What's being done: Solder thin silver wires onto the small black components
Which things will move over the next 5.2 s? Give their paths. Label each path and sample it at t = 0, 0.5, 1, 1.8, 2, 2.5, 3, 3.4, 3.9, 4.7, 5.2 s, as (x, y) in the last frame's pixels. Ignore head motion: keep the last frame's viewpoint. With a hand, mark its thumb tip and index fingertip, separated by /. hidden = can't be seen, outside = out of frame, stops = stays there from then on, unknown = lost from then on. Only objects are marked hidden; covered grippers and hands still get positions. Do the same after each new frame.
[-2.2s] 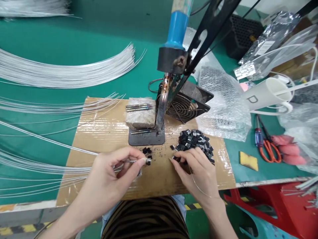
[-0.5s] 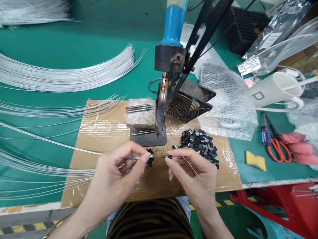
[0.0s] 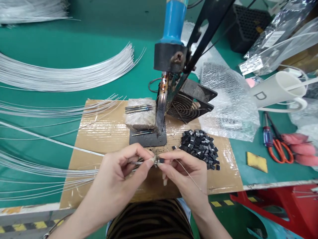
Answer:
pair of thin silver wires: (79, 149) (80, 149) (81, 148) (83, 144) (83, 142) (82, 137) (79, 135) (78, 134) (78, 134) (74, 134) (73, 133)
small black component: (161, 161) (162, 160) (160, 156) (160, 148) (160, 146) (159, 139) stops
short length of solder wire: (189, 174) (189, 176) (186, 168) (182, 172) (182, 170) (182, 163) stops
left hand: (152, 160)/(155, 167) (156, 160)/(158, 168) (155, 155)/(155, 162) (155, 148)/(157, 153) (155, 146)/(156, 151) (154, 140)/(154, 143) stops
right hand: (158, 165)/(160, 159) (164, 163)/(162, 155) (190, 158)/(184, 164) (171, 161)/(176, 171) (170, 159)/(175, 168) (169, 152)/(175, 162) (169, 151)/(175, 160) stops

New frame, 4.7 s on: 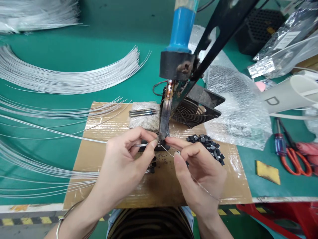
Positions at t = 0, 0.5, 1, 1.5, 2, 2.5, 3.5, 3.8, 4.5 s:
short length of solder wire: (189, 173) (189, 172) (189, 174) (188, 175) (188, 175) (188, 176) (186, 178) stops
right hand: (174, 155)/(178, 167) (173, 156)/(178, 166) (173, 155)/(177, 166) (173, 156)/(176, 166) (172, 156)/(176, 165) (172, 157)/(175, 165) (170, 159)/(172, 165) stops

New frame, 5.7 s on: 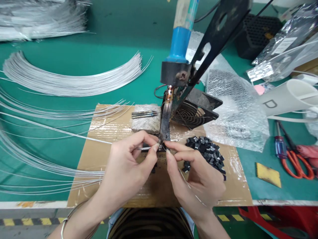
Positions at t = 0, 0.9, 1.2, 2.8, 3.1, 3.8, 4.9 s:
pair of thin silver wires: (80, 137) (78, 140) (76, 172) hidden hidden hidden hidden
small black component: (163, 146) (162, 149) (153, 157) hidden hidden hidden hidden
short length of solder wire: (184, 179) (184, 179) (206, 175) hidden hidden (215, 179) (203, 183)
pair of thin silver wires: hidden hidden hidden (31, 132) (34, 144) (31, 142) (57, 141)
left hand: (158, 147)/(160, 152) (154, 150)/(157, 155) (142, 163)/(150, 164) (89, 128)/(85, 128) (102, 126)/(102, 126) (111, 126)/(113, 129) (133, 164)/(129, 173)
right hand: (168, 158)/(170, 160) (170, 159)/(171, 163) (193, 153)/(194, 159) unknown

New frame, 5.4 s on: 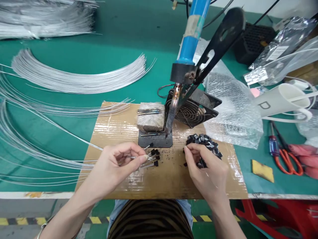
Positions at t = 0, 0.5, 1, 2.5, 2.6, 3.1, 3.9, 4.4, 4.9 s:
short length of solder wire: (205, 173) (209, 173) (199, 171) (190, 169) (191, 170) (189, 162) stops
pair of thin silver wires: (77, 137) (83, 138) (87, 138) (99, 136) (99, 136) (100, 134) (102, 126) stops
small black component: (185, 150) (185, 152) (176, 154) (165, 153) (165, 153) (165, 147) (167, 139) stops
left hand: (147, 156)/(146, 162) (150, 156)/(148, 160) (150, 154)/(149, 157) (159, 154)/(159, 159) (159, 153)/(158, 159) (158, 147)/(157, 151) (161, 140)/(161, 144) (161, 138)/(162, 141) (161, 138)/(160, 141)
right hand: (188, 148)/(186, 150) (188, 153)/(187, 152) (177, 155)/(175, 149) (167, 153)/(163, 152) (169, 153)/(164, 149) (189, 154)/(186, 162) (174, 151)/(178, 157) (174, 149)/(179, 155) (175, 148)/(178, 155)

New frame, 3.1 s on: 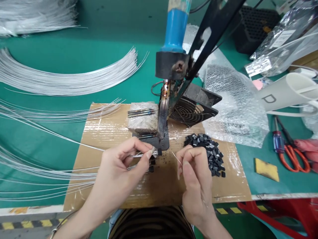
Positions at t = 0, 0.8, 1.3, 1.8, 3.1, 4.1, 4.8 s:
pair of thin silver wires: (80, 144) (82, 136) (81, 134) (81, 133) (78, 133) (76, 132) (74, 133)
small black component: (160, 152) (161, 144) stops
left hand: (152, 153)/(151, 158) (154, 146)/(154, 150) (155, 143)/(155, 146) (154, 144)/(153, 147) (154, 144)/(155, 147) stops
right hand: (187, 160)/(183, 169) (169, 157)/(173, 164) (169, 155)/(174, 163) (170, 154)/(173, 163) (169, 154)/(172, 162) stops

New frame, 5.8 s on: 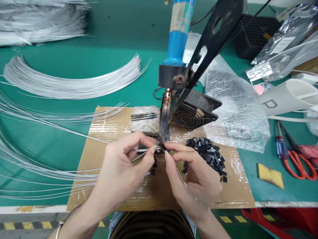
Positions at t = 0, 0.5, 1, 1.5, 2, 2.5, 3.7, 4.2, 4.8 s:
short length of solder wire: (181, 177) (181, 177) (180, 177) (180, 177) (181, 177) (234, 167) hidden (228, 173) (221, 186)
pair of thin silver wires: (81, 135) (80, 135) (80, 135) (80, 135) (78, 136) (71, 178) hidden hidden hidden
small black component: (162, 147) (162, 148) (162, 148) (162, 148) (162, 149) (146, 153) stops
pair of thin silver wires: hidden hidden hidden hidden hidden hidden (42, 123) (17, 131) (71, 156)
left hand: (156, 149)/(155, 152) (155, 148)/(156, 151) (155, 148)/(156, 153) (156, 149)/(158, 153) (154, 148)/(156, 153) (133, 172)/(138, 172) (107, 116)/(112, 121) (104, 127)/(102, 129) (144, 168)/(140, 167)
right hand: (167, 159)/(168, 162) (168, 159)/(169, 162) (168, 158)/(167, 162) (168, 156)/(167, 161) (167, 159)/(168, 162) (257, 168)/(223, 149) unknown

